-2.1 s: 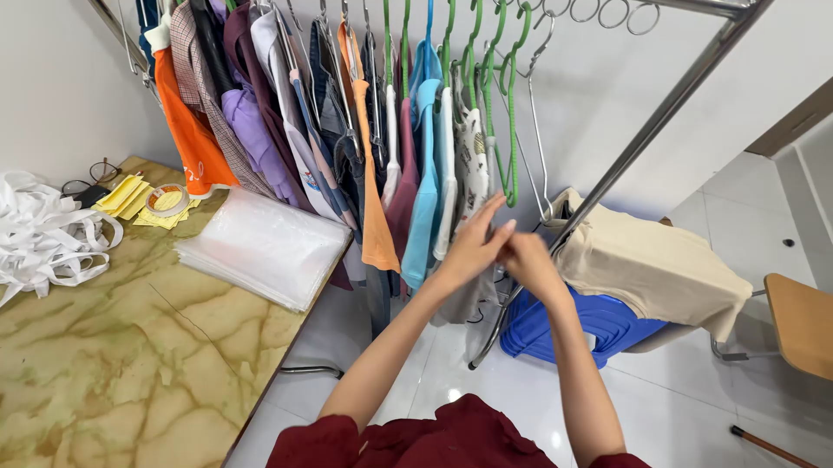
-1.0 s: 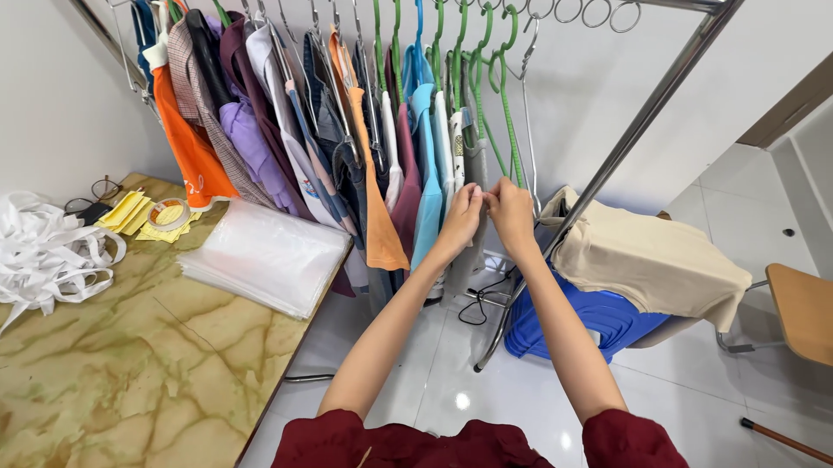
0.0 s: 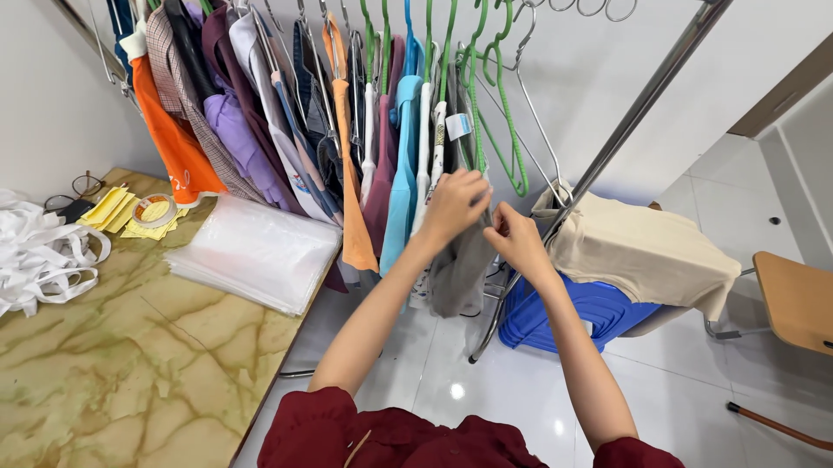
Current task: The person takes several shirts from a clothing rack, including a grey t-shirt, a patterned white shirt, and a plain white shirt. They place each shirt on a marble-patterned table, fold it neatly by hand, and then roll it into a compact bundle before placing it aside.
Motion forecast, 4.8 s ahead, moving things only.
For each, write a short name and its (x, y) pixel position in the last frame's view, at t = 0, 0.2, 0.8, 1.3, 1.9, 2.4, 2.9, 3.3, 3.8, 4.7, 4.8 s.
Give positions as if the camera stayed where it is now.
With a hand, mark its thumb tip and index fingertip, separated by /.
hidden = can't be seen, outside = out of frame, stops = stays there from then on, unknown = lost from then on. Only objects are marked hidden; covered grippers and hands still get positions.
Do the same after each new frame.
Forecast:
grey t-shirt: (463, 254) (468, 270) (460, 316) (395, 332) (326, 405) outside outside outside outside outside outside
left hand: (496, 193)/(481, 199) (490, 219)/(483, 229) (454, 239)/(438, 246) (379, 274)/(374, 253) (281, 385)/(269, 357) outside outside outside outside outside outside
right hand: (491, 226)/(498, 229) (493, 231)/(491, 227) (474, 254)/(478, 265) (382, 280)/(382, 285) (295, 373)/(294, 376) (251, 434)/(227, 450) (316, 380)/(304, 384) (313, 368)/(312, 374) (340, 379)/(341, 382) outside outside

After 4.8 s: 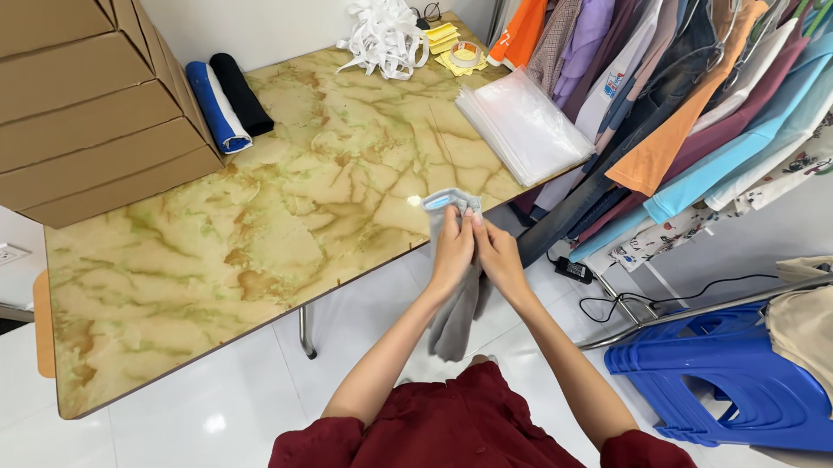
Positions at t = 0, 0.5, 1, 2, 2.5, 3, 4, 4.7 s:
grey t-shirt: (466, 279) (473, 282) (451, 274) (406, 254) (401, 261) (406, 216) (367, 190) (370, 185)
left hand: (469, 213)/(470, 220) (475, 245)/(467, 185) (431, 207)/(434, 199) (400, 191)/(406, 180) (331, 217)/(333, 207) (336, 174)/(336, 167) (303, 118)/(302, 112) (354, 149)/(342, 140)
right hand: (475, 216)/(464, 234) (466, 255)/(458, 244) (470, 233)/(456, 195) (466, 242)/(466, 243) (474, 198)/(476, 199) (464, 162)/(467, 163) (393, 109)/(398, 110) (416, 130)/(433, 132)

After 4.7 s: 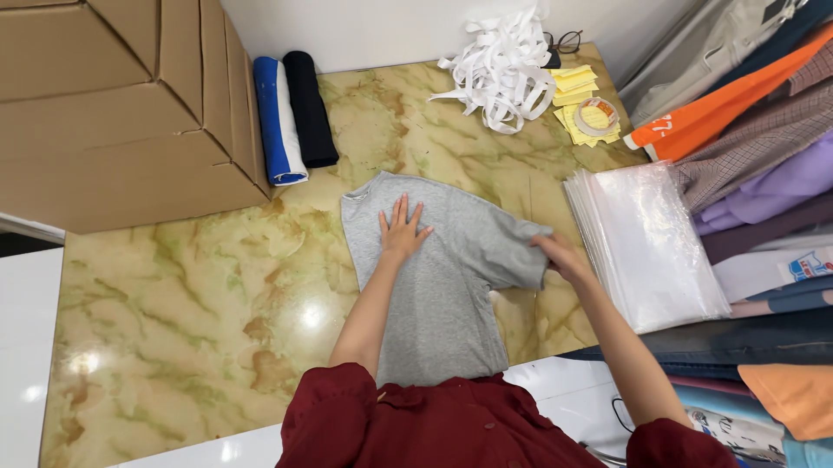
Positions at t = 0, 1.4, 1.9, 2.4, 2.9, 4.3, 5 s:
grey t-shirt: (440, 279) (439, 289) (435, 287) (436, 296) (441, 297) (441, 291) (440, 299)
left hand: (433, 225)/(421, 203) (382, 223)/(362, 207) (380, 220)/(375, 209) (375, 235)/(367, 224) (412, 248)/(411, 223) (397, 259)/(393, 237) (395, 257)/(399, 248)
right hand: (521, 238)/(539, 233) (475, 213)/(481, 205) (475, 214)/(476, 201) (481, 220)/(482, 211) (456, 241)/(459, 226) (460, 241)/(456, 227) (436, 271)/(428, 243)

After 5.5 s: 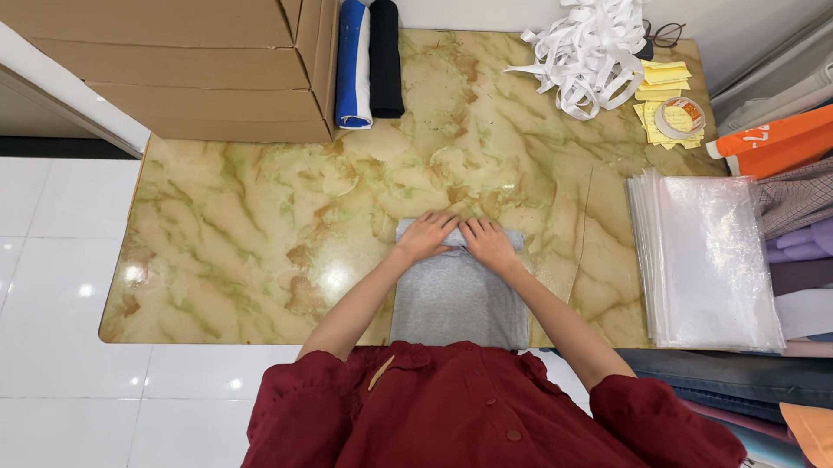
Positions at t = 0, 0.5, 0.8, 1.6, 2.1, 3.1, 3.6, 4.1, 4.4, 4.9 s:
left hand: (452, 249)/(459, 220) (462, 250)/(466, 226) (459, 250)/(451, 230) (463, 255)/(449, 223) (446, 224)/(452, 204) (443, 237)/(445, 199) (468, 221)/(473, 210) (445, 241)/(446, 211) (440, 235)/(437, 209) (430, 223)/(434, 211)
right hand: (467, 248)/(461, 224) (474, 255)/(480, 231) (476, 255)/(481, 230) (471, 251)/(473, 227) (480, 226)/(483, 202) (479, 226)/(483, 210) (476, 239)/(482, 216) (470, 238)/(476, 216) stops

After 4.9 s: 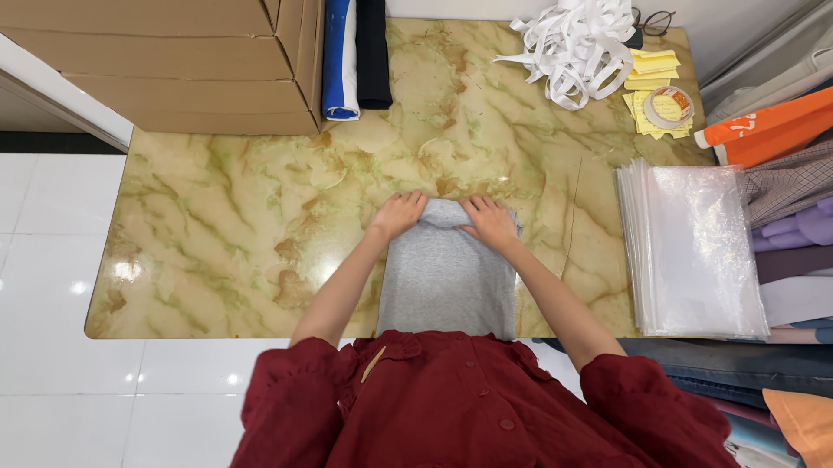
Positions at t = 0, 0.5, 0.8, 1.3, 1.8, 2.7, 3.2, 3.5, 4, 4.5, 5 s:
grey t-shirt: (448, 263) (444, 260) (448, 261) (451, 268) (451, 267) (454, 249) (454, 246) (452, 238) (455, 238) (456, 232) (459, 224)
left hand: (417, 212)/(421, 200) (412, 235)/(415, 194) (448, 235)/(455, 202) (448, 248)/(452, 214) (444, 254)/(448, 220) (439, 228)/(446, 199) (448, 221)/(455, 194) (444, 212)/(449, 192) (453, 199)/(455, 186) (449, 206)/(458, 181) (456, 182)/(457, 181)
right hand: (461, 227)/(460, 201) (461, 231)/(457, 204) (454, 236)/(456, 204) (467, 240)/(457, 217) (463, 250)/(460, 226) (461, 229)/(456, 200) (468, 224)/(461, 198) (475, 216)/(471, 191) (475, 219)/(472, 191) (480, 206)/(478, 187) (483, 202)/(475, 175)

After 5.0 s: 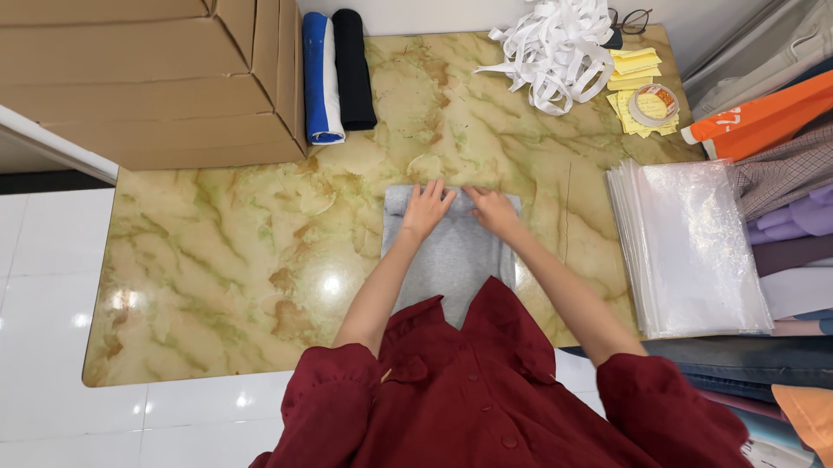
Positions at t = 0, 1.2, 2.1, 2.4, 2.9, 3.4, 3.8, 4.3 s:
left hand: (444, 196)/(444, 196) (448, 210)/(450, 187) (442, 190)/(444, 188) (440, 191)/(444, 188) (447, 224)/(448, 209) (439, 233)/(433, 199) (429, 229)/(432, 212) (407, 244)/(372, 206)
right hand: (473, 213)/(462, 187) (481, 202)/(471, 190) (536, 236)/(543, 213) (495, 241)/(508, 219) (459, 197)/(455, 172) (442, 224)/(443, 202) (458, 241)/(454, 208) (472, 242)/(459, 213)

